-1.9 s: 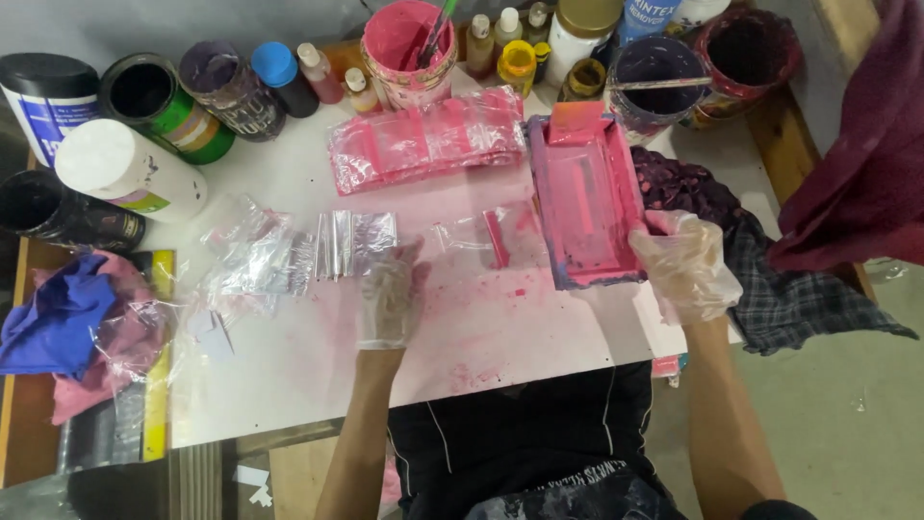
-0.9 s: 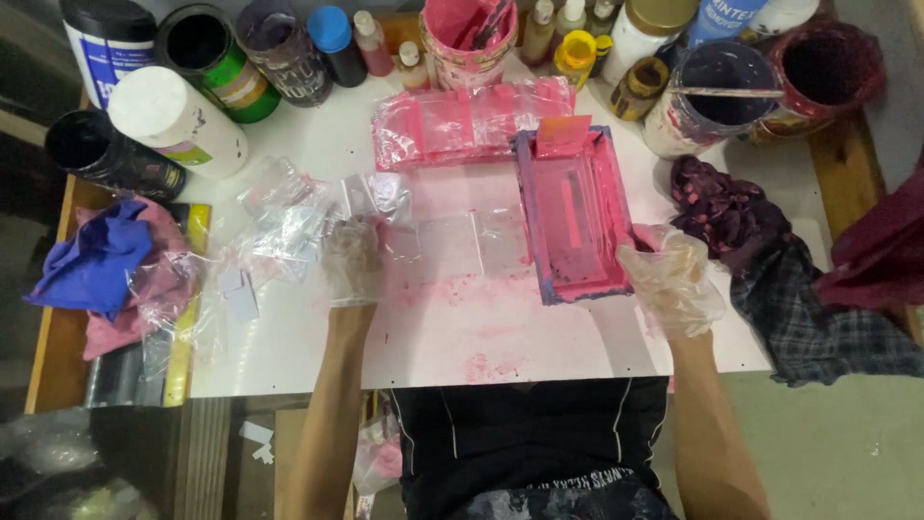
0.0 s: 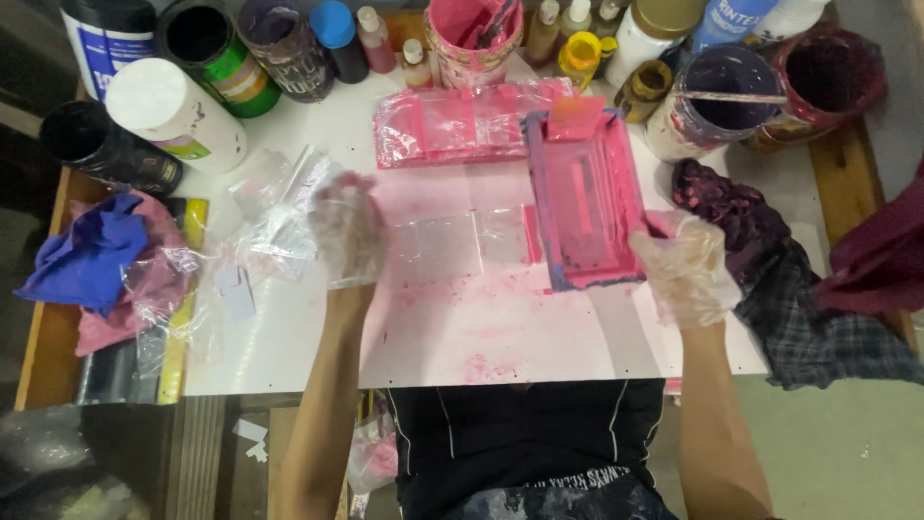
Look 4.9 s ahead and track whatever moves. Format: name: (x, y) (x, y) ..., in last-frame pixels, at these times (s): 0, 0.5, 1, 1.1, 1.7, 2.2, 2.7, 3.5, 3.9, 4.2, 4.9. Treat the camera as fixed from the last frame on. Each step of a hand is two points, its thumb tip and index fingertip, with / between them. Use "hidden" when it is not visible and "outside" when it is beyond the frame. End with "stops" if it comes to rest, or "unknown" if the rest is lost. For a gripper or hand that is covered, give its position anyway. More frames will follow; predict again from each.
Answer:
pink-stained screen printing frame: (586, 198) (622, 177) (635, 160) (632, 162) (633, 170) (617, 176) (597, 177) (511, 238) stops
orange squeegee with pink ink: (575, 118) (616, 92) (634, 67) (629, 71) (630, 81) (612, 88) (588, 94) (504, 171) (498, 178) stops
clear plastic bag with pink stripes: (465, 243) (471, 239) (459, 245) (455, 245) (474, 236) (491, 239) (481, 242) (447, 243) stops
left hand: (365, 207)/(370, 187) (400, 220)/(394, 200) (543, 224)/(542, 192) (559, 222)/(544, 197) (577, 228)/(578, 199) (451, 206)/(457, 177) (412, 241)/(414, 232) (456, 252)/(451, 229) (494, 270)/(476, 265) (480, 272)/(466, 261) (483, 270)/(469, 258)
right hand: (675, 220)/(684, 213) (667, 209)/(687, 200) (680, 196)/(704, 185) (678, 196)/(697, 184) (676, 206)/(697, 196) (660, 209)/(681, 201) (649, 215)/(664, 207) (539, 273)/(555, 263) stops

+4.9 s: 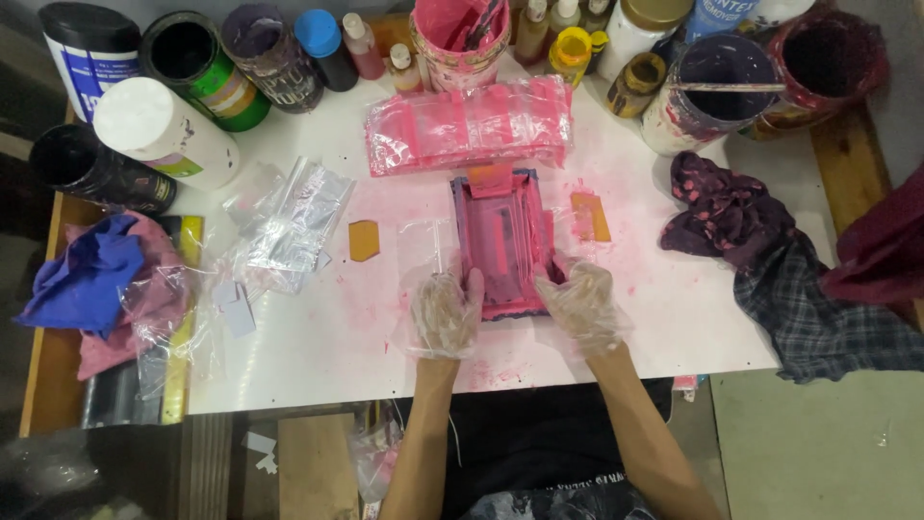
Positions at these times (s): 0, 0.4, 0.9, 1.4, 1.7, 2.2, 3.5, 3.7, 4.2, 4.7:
orange squeegee with pink ink: (491, 181) (492, 180) (487, 177) (491, 223) (499, 276) (507, 196) (488, 183) (488, 187) (501, 279) (485, 196)
left hand: (479, 272)/(465, 261) (464, 259)/(452, 229) (473, 278)/(464, 204) (478, 301)/(465, 208) (476, 297)/(462, 207) (466, 297)/(463, 207) (469, 294)/(468, 207) (469, 291)/(470, 206) (481, 300)/(467, 208) (478, 288)/(479, 207)
right hand: (535, 266)/(551, 262) (555, 206)/(553, 189) (511, 157)/(509, 142) (505, 213)/(508, 194) (521, 260)/(527, 240) (503, 208)/(508, 192) (541, 177)/(529, 166) (530, 181)/(517, 172) (541, 270)/(525, 265) (493, 211)/(480, 205)

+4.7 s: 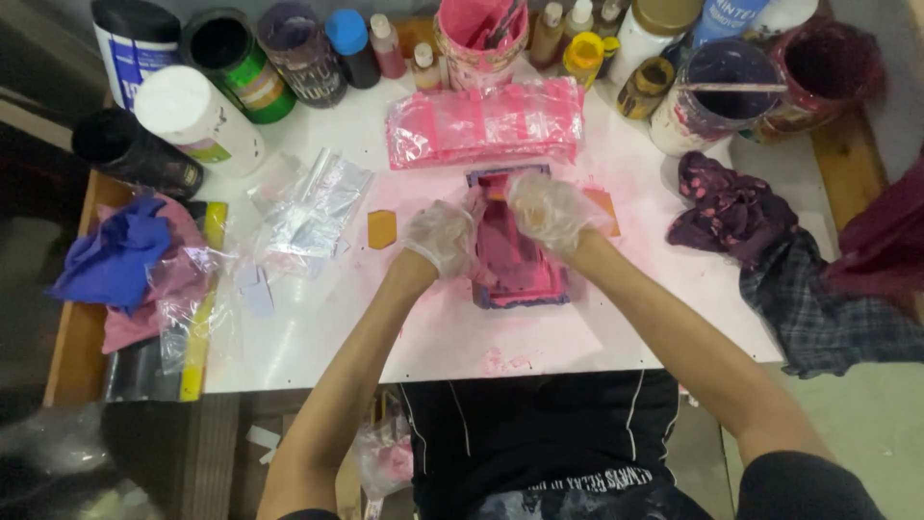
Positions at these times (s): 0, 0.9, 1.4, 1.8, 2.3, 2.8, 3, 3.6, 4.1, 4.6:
pink-stained screen printing frame: (518, 237) (520, 237) (517, 233) (518, 237) (518, 237) (520, 239) (517, 234) (517, 234) (513, 234) (439, 232)
orange squeegee with pink ink: (501, 189) (513, 183) (506, 205) (514, 264) (520, 201) (508, 172) (510, 171) (509, 170) (505, 169) (411, 163)
left hand: (493, 275)/(495, 199) (485, 285)/(492, 208) (482, 277)/(491, 199) (494, 283)/(493, 230) (491, 288)/(489, 201) (489, 284)/(488, 202) (497, 281)/(483, 202) (489, 211)/(470, 208) (481, 219)/(468, 224) (403, 213)/(398, 221)
right hand: (508, 205)/(494, 199) (534, 184)/(526, 175) (523, 202)/(519, 189) (535, 252)/(534, 234) (533, 197)/(537, 176) (517, 151)/(526, 129) (583, 136)/(582, 121) (602, 118)/(578, 116) (590, 125)/(573, 122) (600, 144)/(581, 120)

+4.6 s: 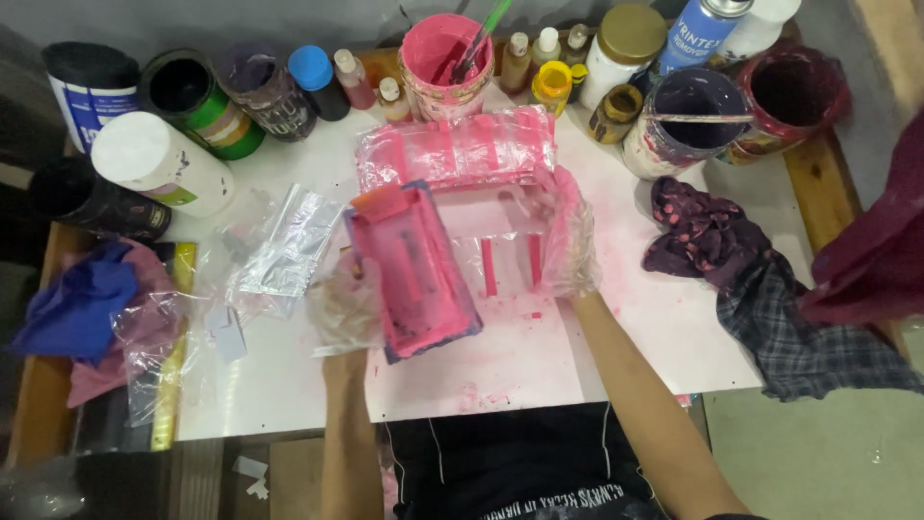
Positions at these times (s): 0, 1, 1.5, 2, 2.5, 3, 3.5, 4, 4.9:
pink-stained screen printing frame: (413, 270) (399, 281) (483, 223) (447, 279) (431, 274) (439, 273) (434, 274) (429, 279) (427, 276)
orange squeegee with pink ink: (381, 202) (375, 209) (487, 143) (510, 201) (521, 248) (529, 256) (500, 242) (429, 223) (425, 234)
left hand: (375, 253)/(372, 259) (361, 263)/(359, 268) (452, 191)/(433, 208) (408, 250)/(403, 255) (394, 258)/(386, 258) (401, 256)/(396, 257) (389, 256)/(370, 238) (404, 313)/(379, 223) (408, 318)/(397, 218)
right hand: (566, 188)/(549, 160) (548, 173)/(549, 159) (496, 147)/(499, 156) (515, 197)/(533, 186) (525, 249)/(537, 246) (522, 253)/(544, 249) (497, 242)/(514, 225) (429, 228)/(432, 216) (439, 247)/(432, 242)

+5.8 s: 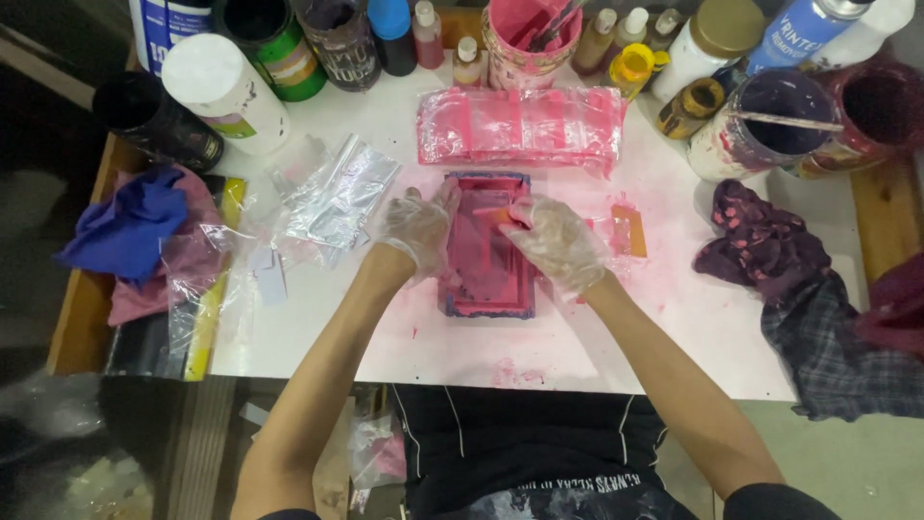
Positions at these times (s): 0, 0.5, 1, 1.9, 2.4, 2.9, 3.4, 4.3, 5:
orange squeegee with pink ink: (497, 218) (475, 203) (478, 261) (477, 265) (474, 192) (481, 269) (473, 191) (471, 197) (489, 208)
left hand: (443, 275)/(462, 191) (447, 277)/(463, 195) (453, 289)/(461, 199) (477, 258)/(469, 194) (456, 291)/(461, 197) (458, 289)/(463, 196) (458, 292)/(460, 197) (463, 293)/(466, 189) (454, 288)/(462, 195)
right hand: (491, 232)/(496, 213) (479, 215)/(479, 199) (520, 257)/(501, 247) (486, 268)/(484, 260) (488, 209)/(489, 203) (511, 263)/(497, 252) (474, 213)/(474, 197) (480, 242)/(487, 224) (479, 225)/(495, 213)

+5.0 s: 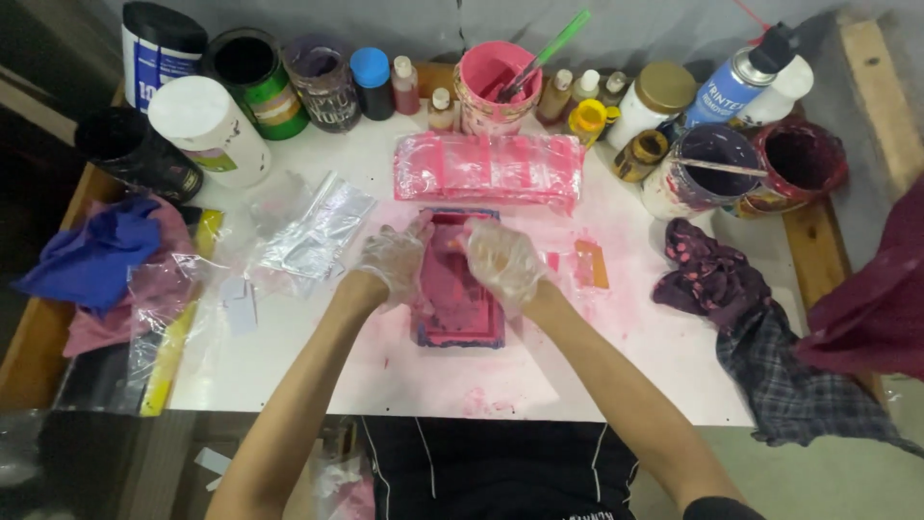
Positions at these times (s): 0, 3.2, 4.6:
orange squeegee with pink ink: (459, 241) (450, 302) (446, 210)
right hand: (450, 258)/(465, 247) (453, 303)/(450, 297) (438, 196)/(443, 179)

